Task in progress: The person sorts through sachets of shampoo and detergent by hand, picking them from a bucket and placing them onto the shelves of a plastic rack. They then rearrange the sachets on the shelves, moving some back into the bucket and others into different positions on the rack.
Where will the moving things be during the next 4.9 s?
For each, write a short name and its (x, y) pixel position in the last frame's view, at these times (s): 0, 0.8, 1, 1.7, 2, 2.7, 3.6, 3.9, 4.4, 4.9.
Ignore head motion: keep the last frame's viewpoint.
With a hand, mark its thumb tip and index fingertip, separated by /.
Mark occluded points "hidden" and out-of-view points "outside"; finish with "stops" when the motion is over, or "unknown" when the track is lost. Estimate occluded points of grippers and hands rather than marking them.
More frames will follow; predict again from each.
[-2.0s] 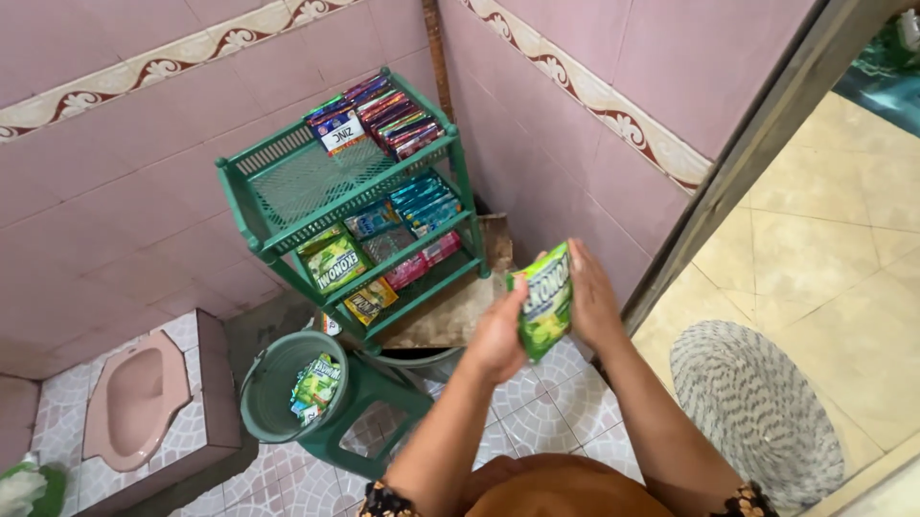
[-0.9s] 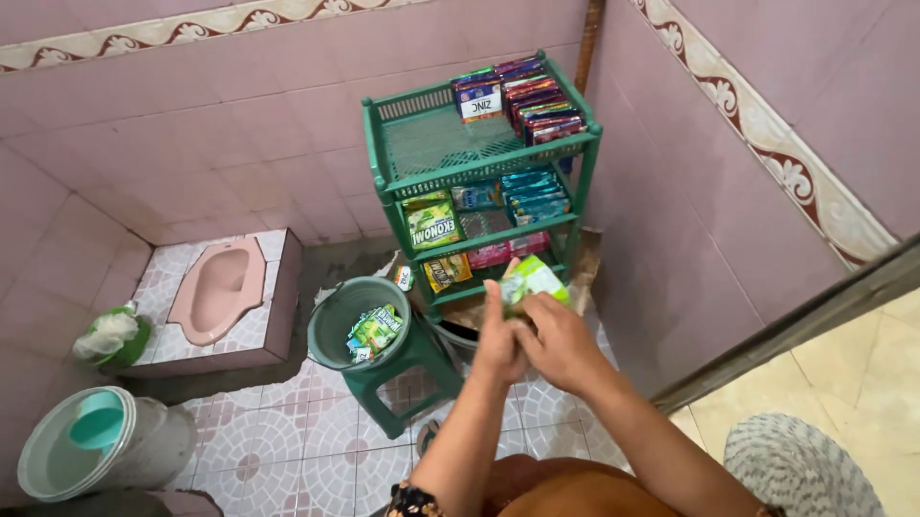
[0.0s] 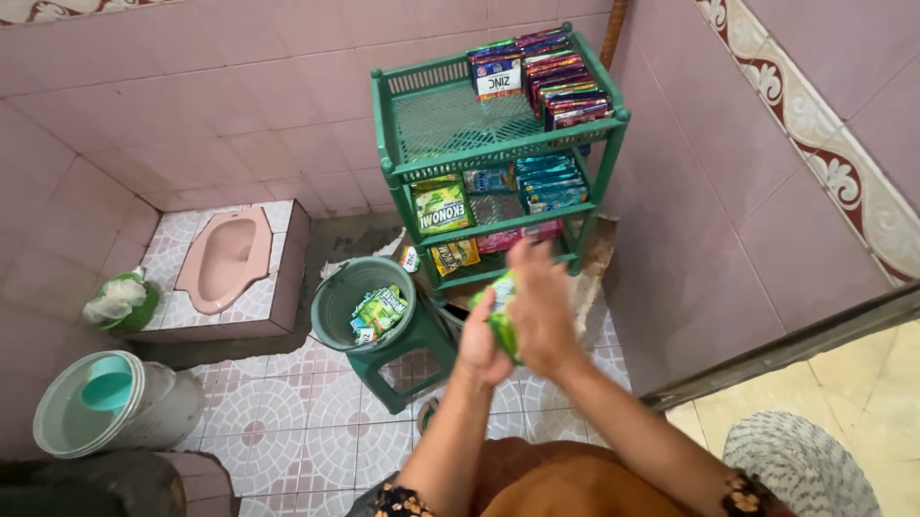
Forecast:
green Ekonomi detergent packet: (503, 316) (504, 320) (494, 323) (503, 312) (484, 299) (477, 292) (452, 273) (453, 270) (455, 262) (455, 262)
left hand: (491, 288)/(523, 275) (470, 293)/(504, 287) (461, 304)/(487, 297) (481, 313)/(480, 304) (468, 308)/(466, 304) (464, 300)/(463, 298) (464, 310)/(448, 281) (464, 306)/(451, 279) (421, 332)/(425, 323) (363, 338)/(354, 328)
right hand: (524, 300)/(527, 254) (530, 306)/(530, 285) (526, 342)/(510, 300) (527, 313)/(514, 302) (516, 296)/(512, 291) (503, 295)/(502, 290) (473, 259)/(479, 254) (451, 289)/(459, 289) (427, 315)/(430, 311) (383, 328)/(383, 322)

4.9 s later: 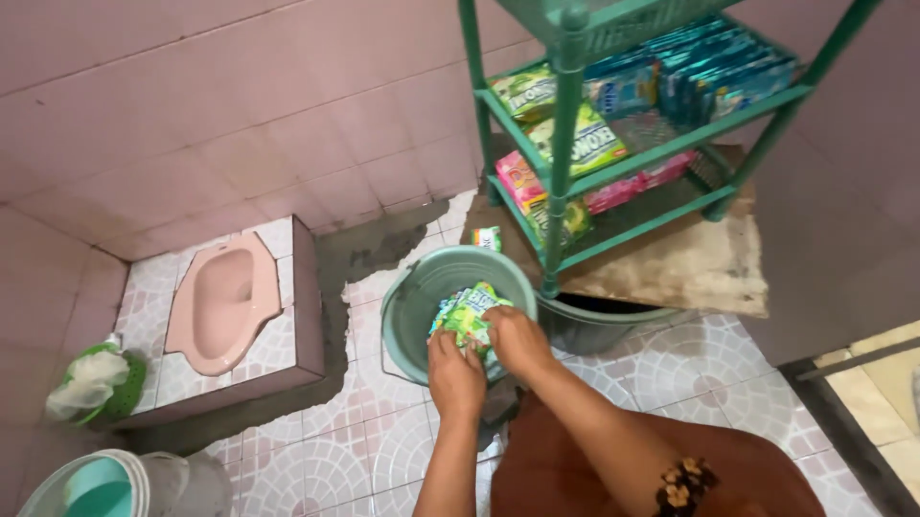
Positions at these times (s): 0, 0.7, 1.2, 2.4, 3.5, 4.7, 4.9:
green Ekonomi detergent packet: (473, 314) (467, 316) (548, 333) (538, 239) (547, 226) (560, 223) (567, 226)
left hand: (471, 348)/(454, 337) (476, 351)/(444, 328) (523, 316)/(530, 320) (570, 247)/(540, 241) (543, 237)/(529, 228) (546, 245)/(558, 241) (554, 274)/(564, 264)
right hand: (493, 329)/(487, 320) (484, 320)/(500, 284) (565, 305)/(552, 311) (548, 228)/(548, 225) (568, 217)/(580, 195) (590, 231)/(592, 221) (577, 266)/(577, 259)

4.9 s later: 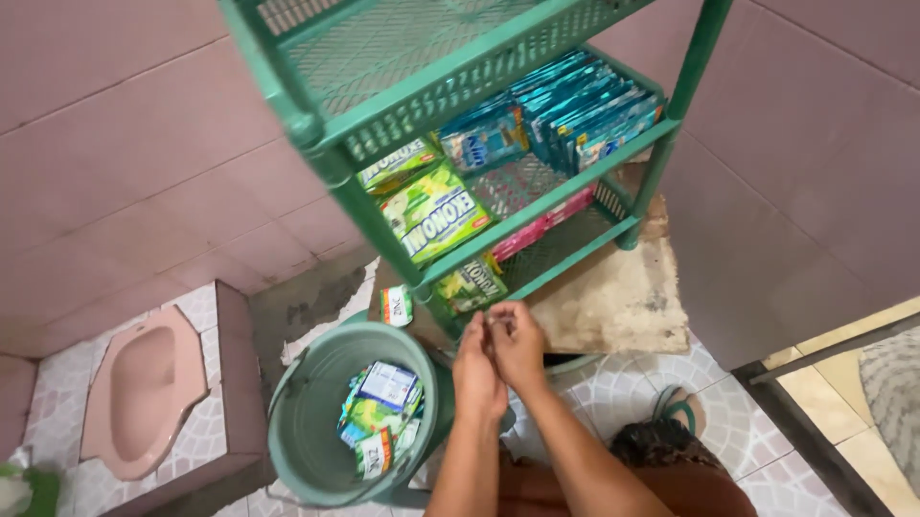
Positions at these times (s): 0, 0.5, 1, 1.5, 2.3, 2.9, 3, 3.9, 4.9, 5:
green Ekonomi detergent packet: (374, 415) (374, 415) (373, 392) (380, 385) (355, 384) (400, 437) (403, 462) (526, 433) (471, 290) (471, 287)
left hand: (474, 329)/(486, 315) (401, 404)/(413, 412) (351, 433)/(334, 410) (348, 429)/(335, 408) (354, 418)/(337, 400) (361, 439)/(399, 399) (380, 449)/(418, 407) (503, 453)/(496, 437) (514, 320)/(496, 314) (515, 320)/(496, 307)
right hand: (495, 320)/(495, 312) (429, 395)/(433, 391) (386, 415)/(384, 407) (395, 391)/(397, 386) (379, 379)/(385, 381) (378, 497)/(358, 442) (404, 484)/(384, 430) (548, 414)/(541, 401) (497, 283)/(490, 259) (501, 282)/(496, 260)

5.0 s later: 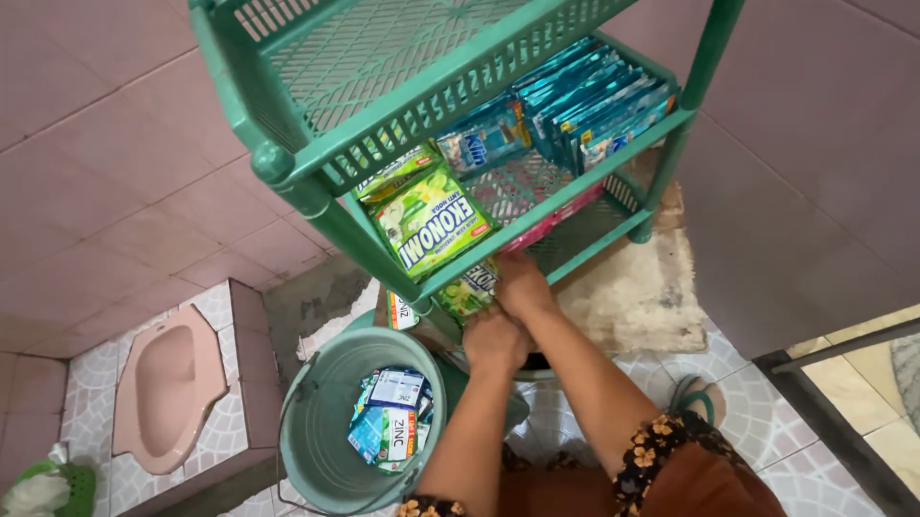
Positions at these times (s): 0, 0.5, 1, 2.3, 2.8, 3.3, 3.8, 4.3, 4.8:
green and white Zinc shampoo sachet: (398, 437) (398, 437) (398, 437) (398, 437) (398, 437) (398, 437) (398, 437) (408, 408) (394, 396)
left hand: (517, 321)/(497, 308) (513, 305)/(492, 298) (515, 303)/(488, 292) (519, 309)/(491, 300) (499, 395)/(490, 359) (370, 445)/(360, 440) (388, 439)/(381, 429) (388, 439)/(381, 426) (379, 428)/(356, 417)
right hand: (502, 281)/(497, 258) (497, 273)/(499, 263) (493, 289)/(498, 262) (505, 271)/(503, 254) (490, 353)/(492, 346) (432, 416)/(433, 408) (411, 416)/(410, 404) (427, 401)/(434, 367) (414, 388)/(417, 373)

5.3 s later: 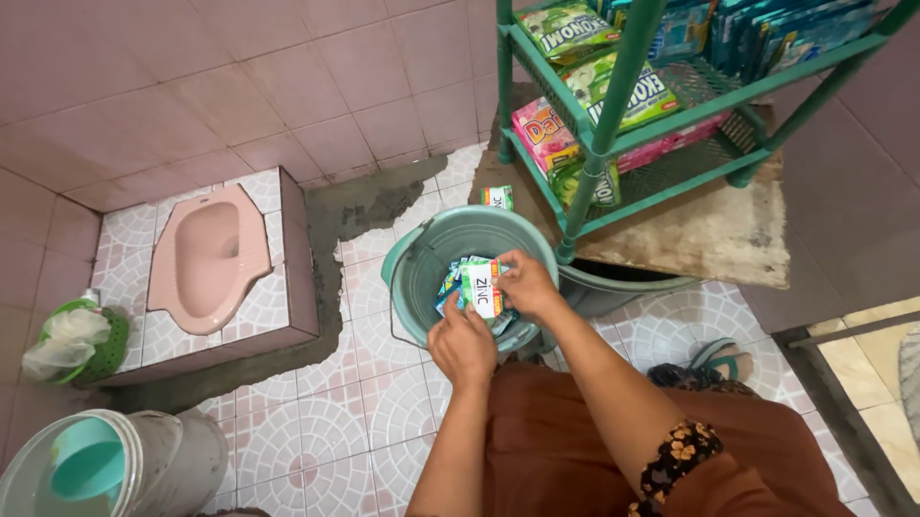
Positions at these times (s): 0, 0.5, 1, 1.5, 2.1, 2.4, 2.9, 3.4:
green and white Zinc shampoo sachet: (483, 287) (501, 263) (499, 199) (487, 212) (503, 203) stops
blue and white Zinc shampoo sachets: (482, 275) (482, 275) (482, 275) (482, 275) (482, 275) (488, 276) (498, 290) (521, 305)
left hand: (471, 307)/(458, 295) (475, 302)/(456, 294) (476, 286)/(464, 289) (491, 257)/(486, 243) (460, 275)/(462, 280) (469, 287)/(466, 289) (479, 292)/(448, 275) (490, 306)/(480, 299)
right hand: (493, 281)/(496, 267) (515, 265)/(529, 253) (520, 207)/(511, 191) (498, 204)/(498, 205) (490, 293)/(494, 297) (503, 312)/(503, 291) (513, 285)/(509, 281) (529, 283)/(534, 271)

